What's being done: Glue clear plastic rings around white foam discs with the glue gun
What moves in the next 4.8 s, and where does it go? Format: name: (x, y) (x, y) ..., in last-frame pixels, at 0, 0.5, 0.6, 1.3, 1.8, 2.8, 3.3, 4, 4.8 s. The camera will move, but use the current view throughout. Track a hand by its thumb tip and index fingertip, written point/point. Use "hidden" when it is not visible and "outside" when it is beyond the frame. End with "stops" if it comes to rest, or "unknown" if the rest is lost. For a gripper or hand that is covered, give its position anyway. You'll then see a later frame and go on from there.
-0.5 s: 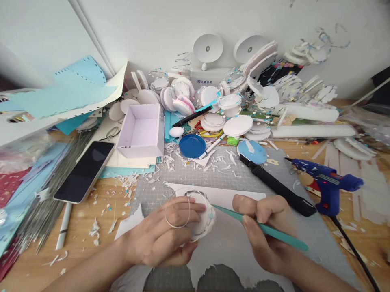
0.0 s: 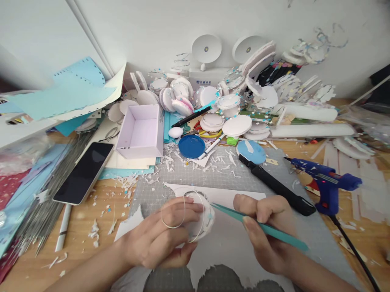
white foam disc with wire spiral: (200, 217) (197, 215) (197, 215) (198, 216) (201, 220) (198, 203) (190, 185) (174, 169) (151, 161)
teal tweezers: (260, 226) (258, 212) (258, 216) (250, 209) (252, 203) (258, 182) (256, 170) (245, 178) (212, 165)
left hand: (194, 244)/(192, 246) (195, 237)/(193, 243) (195, 237)/(191, 243) (194, 243)/(189, 249) (194, 245)/(189, 249) (189, 218)/(197, 215) (182, 202)/(197, 195) (170, 186)/(169, 173) (138, 171)/(145, 164)
right hand: (246, 214)/(259, 225) (250, 206)/(260, 212) (249, 210)/(258, 215) (246, 201)/(254, 208) (249, 194)/(257, 201) (254, 175)/(261, 184) (257, 169)/(262, 172) (247, 174)/(243, 178) (201, 165)/(203, 165)

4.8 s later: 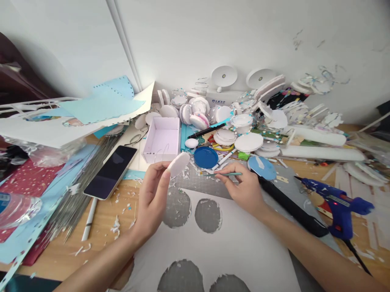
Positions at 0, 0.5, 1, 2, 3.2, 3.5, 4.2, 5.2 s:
white foam disc with wire spiral: (179, 165) (179, 166) (186, 170) (202, 195) stops
teal tweezers: (229, 174) (220, 171) (239, 171) (256, 187) (216, 168) (235, 165) (250, 210) (242, 211)
left hand: (169, 172)/(173, 167) (169, 174)/(174, 170) (179, 179)/(183, 171) (187, 196)/(195, 193) (165, 179)/(167, 165) (163, 183)/(170, 175) (212, 221)/(214, 221) (208, 218)/(213, 228)
right hand: (219, 174)/(220, 174) (210, 171)/(211, 172) (229, 170)/(233, 171) (254, 186)/(258, 186) (209, 169)/(211, 170) (224, 165)/(227, 167) (248, 209)/(258, 211) (241, 210)/(247, 209)

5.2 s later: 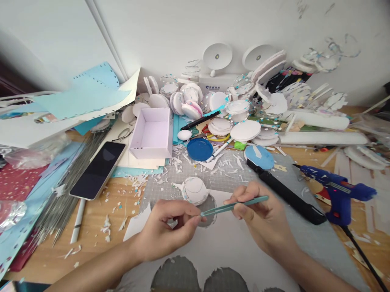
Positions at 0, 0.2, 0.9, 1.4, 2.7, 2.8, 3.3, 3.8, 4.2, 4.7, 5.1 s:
teal tweezers: (235, 206) (236, 207) (237, 204) (241, 209) (239, 208) (243, 206) (238, 217) (239, 218) (240, 214) (240, 218) (237, 222)
tiny light blue decoration: (202, 215) (202, 216) (203, 211) (203, 211) (201, 209) (201, 209) (208, 219) (210, 222) (212, 218) hidden hidden
left hand: (199, 216)/(205, 226) (201, 219)/(204, 225) (201, 210)/(203, 221) (200, 211)/(203, 224) (197, 210)/(199, 211) (198, 209)/(200, 211) (206, 218)/(207, 222) (206, 223)/(210, 226) (203, 225)/(211, 221) (202, 221)/(208, 217) (202, 220)/(209, 219)
right hand: (235, 206)/(241, 204) (234, 206)/(242, 206) (238, 203)/(244, 202) (238, 207)/(245, 208) (236, 207)/(244, 207) (242, 199)/(246, 204) (212, 223)/(211, 226) (212, 227)/(212, 230) (213, 219)/(215, 224) (214, 221)/(215, 226) (213, 223)/(213, 228)

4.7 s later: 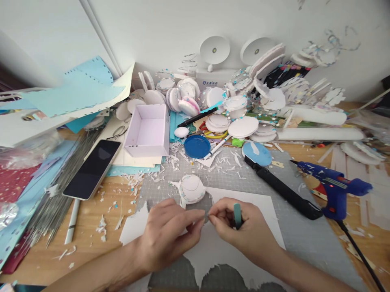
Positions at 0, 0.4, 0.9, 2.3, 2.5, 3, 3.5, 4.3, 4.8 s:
teal tweezers: (238, 215) (235, 219) (236, 222) (244, 226) (246, 229) (253, 227) (257, 219) (249, 216) (246, 212)
tiny light blue decoration: hidden hidden hidden hidden hidden (216, 227) (224, 219) (217, 215) hidden
left hand: (198, 219)/(205, 215) (199, 217)/(206, 216) (201, 219)/(208, 218) (203, 224)/(212, 223) (206, 228)/(214, 227) (213, 229)/(215, 234) (168, 212)/(169, 215) (164, 193)/(171, 188) (203, 205)/(202, 216)
right hand: (211, 218)/(212, 224) (210, 221)/(210, 226) (211, 222)/(212, 229) (216, 227)/(215, 231) (217, 227)/(216, 232) (219, 232)/(221, 238) (222, 220)/(230, 224) (215, 215)/(220, 219) (223, 194)/(217, 210)

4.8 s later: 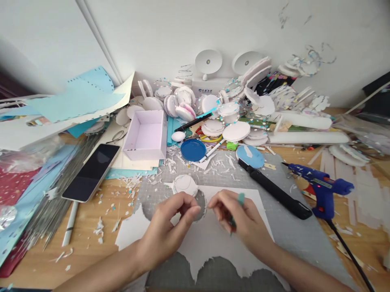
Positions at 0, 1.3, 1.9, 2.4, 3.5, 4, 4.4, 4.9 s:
teal tweezers: (237, 211) (237, 211) (237, 213) (237, 204) (220, 224) (200, 228) (194, 248) (189, 247)
blue hot glue gun: (321, 185) (321, 185) (321, 185) (321, 185) (321, 185) (321, 185) (321, 185) outside
tiny light blue decoration: hidden (203, 219) (203, 221) (206, 213) (195, 211) (184, 209) (189, 207) (190, 202)
left hand: (197, 205)/(196, 216) (207, 221)/(199, 229) (205, 223)/(200, 228) (205, 219)/(202, 223) (201, 227)/(201, 223) (203, 224)/(198, 244) (199, 227)/(176, 243) (199, 220)/(175, 232)
right hand: (216, 194)/(211, 210) (230, 205)/(233, 208) (230, 206)/(233, 208) (231, 197)/(237, 200) (217, 230)/(233, 250) (200, 238)/(206, 255) unknown

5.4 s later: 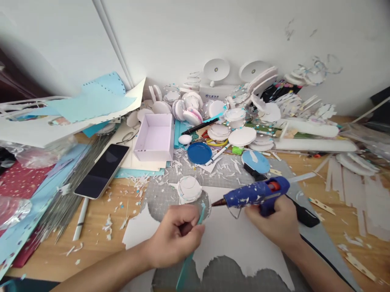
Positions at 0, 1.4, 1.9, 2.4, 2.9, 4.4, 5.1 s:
white foam disc with wire spiral: (190, 189) (190, 189) (190, 189) (190, 189) (190, 189) (204, 210) (208, 216)
teal tweezers: (191, 247) (197, 247) (200, 254) (204, 249) (206, 248) (266, 211) (266, 212)
blue hot glue gun: (259, 195) (259, 200) (336, 183) (329, 188) stops
tiny light blue decoration: (203, 205) (209, 211) (206, 212) (201, 204) (198, 205) (224, 203) (224, 208)
left hand: (204, 227)/(182, 234) (201, 235)/(185, 237) (208, 233)/(186, 243) (210, 225)/(205, 247) (208, 222)/(191, 245) (207, 231)/(206, 190) (204, 237)/(214, 195)
right hand: (249, 202)/(257, 211) (245, 204)/(250, 201) (317, 189)/(332, 194) (290, 236)/(287, 222) (210, 238)/(201, 239) (256, 201)/(263, 207) (254, 202)/(264, 209)

